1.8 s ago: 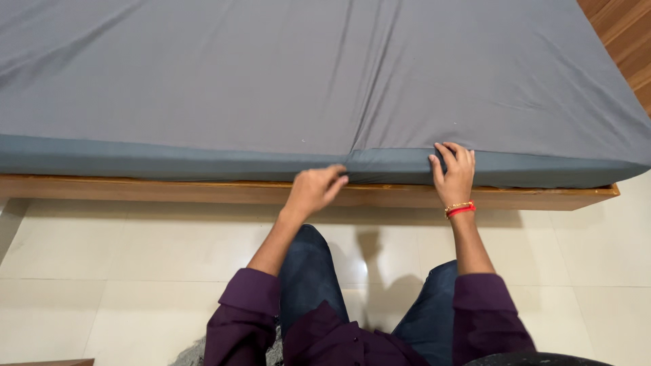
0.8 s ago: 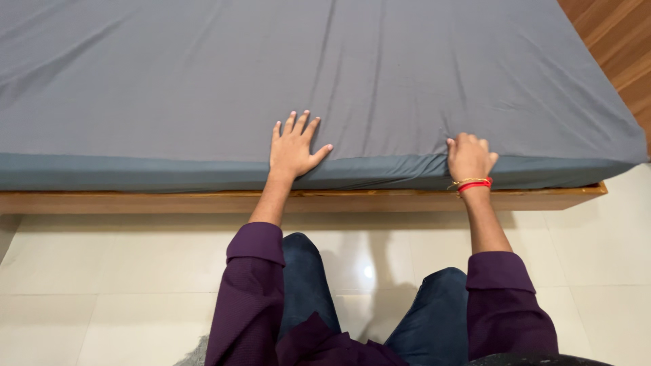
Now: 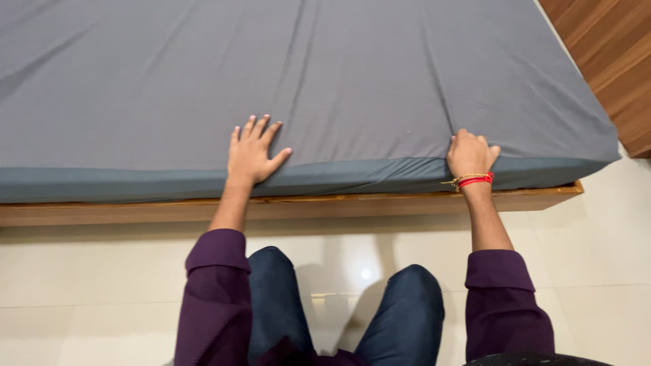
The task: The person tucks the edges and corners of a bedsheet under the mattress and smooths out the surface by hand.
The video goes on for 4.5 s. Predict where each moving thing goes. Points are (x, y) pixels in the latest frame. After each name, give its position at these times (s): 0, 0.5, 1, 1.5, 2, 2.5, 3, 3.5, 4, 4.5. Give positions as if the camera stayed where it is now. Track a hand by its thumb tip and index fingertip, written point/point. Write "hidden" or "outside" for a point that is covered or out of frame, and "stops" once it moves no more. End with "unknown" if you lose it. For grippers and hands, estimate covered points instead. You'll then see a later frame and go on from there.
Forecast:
grey bedsheet: (290, 91) (314, 94) (307, 86) (314, 71) (326, 62) (332, 74) (339, 67) (353, 74) (353, 75) (361, 80)
left hand: (291, 151)/(278, 122) (290, 151)/(279, 122) (348, 146)/(332, 114) (408, 124)/(380, 102) (448, 130)/(431, 101) (451, 130)/(433, 99) stops
right hand: (454, 137)/(460, 143) (472, 139)/(487, 138) (479, 138)/(483, 142) (491, 135)/(512, 122) (528, 139)/(534, 143) (523, 124)/(533, 128) (585, 125)/(606, 120) (600, 126)/(600, 136) (592, 157)/(583, 152) (581, 176)/(580, 178)

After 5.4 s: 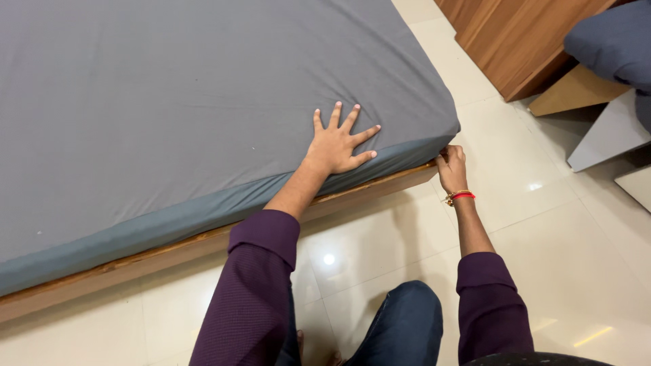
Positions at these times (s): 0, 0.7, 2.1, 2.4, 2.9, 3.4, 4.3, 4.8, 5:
grey bedsheet: (198, 110) (190, 95) stops
left hand: (376, 155)/(378, 127) (365, 173)/(385, 122) (374, 170)/(389, 119) (374, 171)/(389, 121) (374, 171)/(388, 121) (372, 174)/(387, 124) stops
right hand: (440, 155)/(441, 149) (434, 162)/(436, 162) (419, 179)/(416, 164) (403, 185)/(396, 169) (393, 182)/(397, 172) (450, 139)/(441, 142) (451, 140)/(449, 142) (435, 154)/(438, 147) (432, 160)/(435, 152)

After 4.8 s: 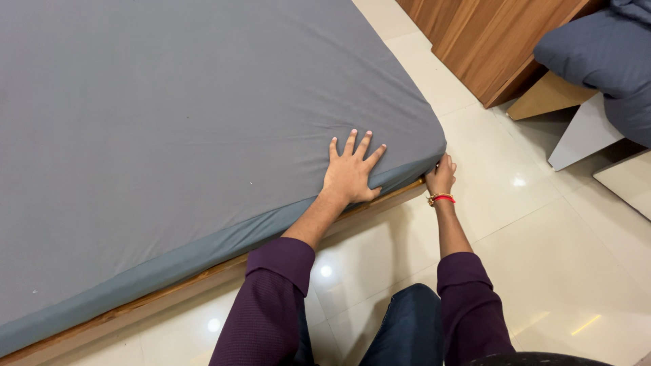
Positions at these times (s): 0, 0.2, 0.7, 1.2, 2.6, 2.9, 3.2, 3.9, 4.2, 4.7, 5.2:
grey bedsheet: (185, 126) (183, 126) (187, 128) (186, 127) (187, 133) (185, 137) (183, 139) (168, 141) (162, 144) (160, 149) (147, 161)
left hand: (377, 192)/(383, 146) (375, 192)/(383, 146) (376, 192)/(381, 145) (376, 191)/(382, 145) (377, 192)/(382, 146) (375, 194)/(381, 147) (375, 197)/(386, 151) (328, 247)/(331, 229) (327, 243)/(328, 221) (325, 240)/(329, 229) (283, 268)/(286, 247)
right hand: (431, 165)/(433, 158) (429, 170)/(431, 163) (432, 170)/(432, 167) (429, 174)/(432, 168) (399, 198)/(399, 186) (396, 210)/(399, 192) (364, 226)/(360, 211) (355, 224)/(358, 208) (355, 230)/(359, 210) (343, 235)/(333, 219) (335, 243)/(333, 224)

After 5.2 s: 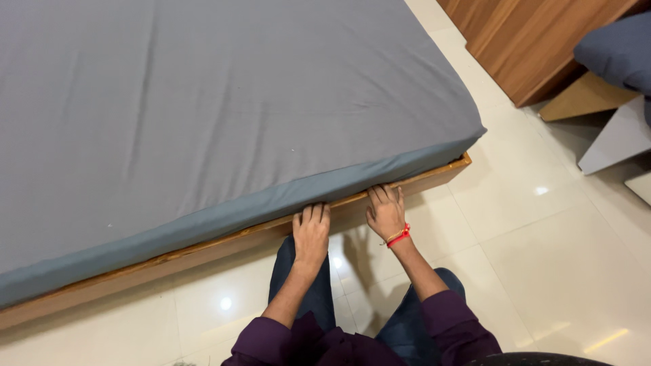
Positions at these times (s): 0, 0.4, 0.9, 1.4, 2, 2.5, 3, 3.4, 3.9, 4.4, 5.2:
grey bedsheet: (209, 110) (200, 114) (195, 125) (190, 135) (181, 139) (165, 145) (162, 145) (164, 142) (160, 142) (161, 143) (158, 133)
left hand: (320, 223)/(326, 203) (320, 222)/(322, 206) (324, 239)/(324, 211) (275, 244)/(271, 227) (278, 245)/(273, 228) (228, 218)/(220, 212) (231, 219)/(228, 221) (228, 215)/(227, 215) (236, 220)/(228, 218) (230, 217)/(232, 219) (141, 231)/(139, 231)
right hand: (369, 208)/(368, 189) (348, 218)/(342, 200) (341, 220)/(335, 202) (330, 231)/(324, 215) (309, 240)/(304, 225) (324, 181)/(323, 173) (328, 179)/(330, 176) (327, 168)/(327, 169) (334, 172)/(336, 171) (334, 168)/(339, 171) (335, 164)/(338, 166)

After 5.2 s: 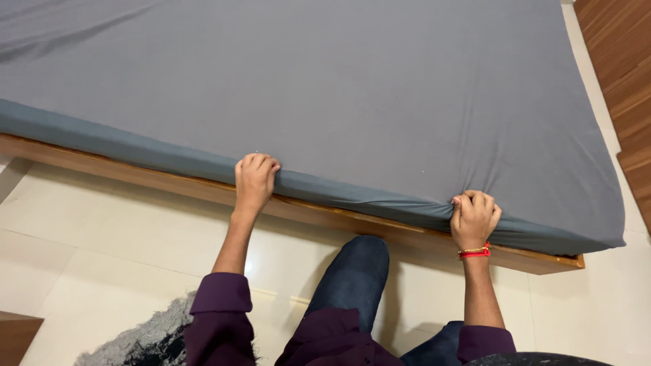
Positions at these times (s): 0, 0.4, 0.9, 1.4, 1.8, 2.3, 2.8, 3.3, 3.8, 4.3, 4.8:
left hand: (279, 166)/(278, 165) (271, 171)/(266, 161) (269, 167)/(266, 168) (244, 162)/(243, 161) (218, 155)/(206, 156) (201, 164)/(202, 172) (201, 163)/(215, 174) (206, 165)/(214, 174) (205, 168)/(213, 174) (214, 176)/(214, 186) (255, 165)/(250, 170)

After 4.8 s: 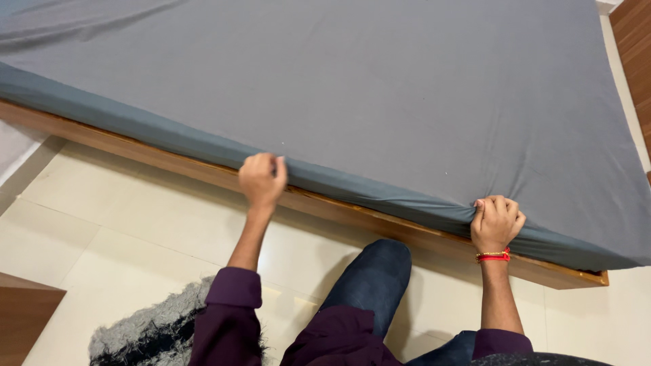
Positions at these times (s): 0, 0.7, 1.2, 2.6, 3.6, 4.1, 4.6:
grey bedsheet: (361, 104) (361, 96) (378, 87) (423, 129) (439, 117) (445, 117) (455, 115)
left hand: (279, 158)/(274, 163) (449, 201)/(456, 173) (477, 214)/(490, 187) (504, 248)/(520, 207) (521, 252)/(551, 213) (535, 249)/(579, 224) (537, 251)/(578, 224)
right hand: (479, 199)/(479, 207) (483, 213)/(481, 219) (511, 212)/(533, 213) (579, 241)/(588, 241) (639, 265)/(627, 277) (627, 272)/(613, 265) (609, 273)/(608, 275)

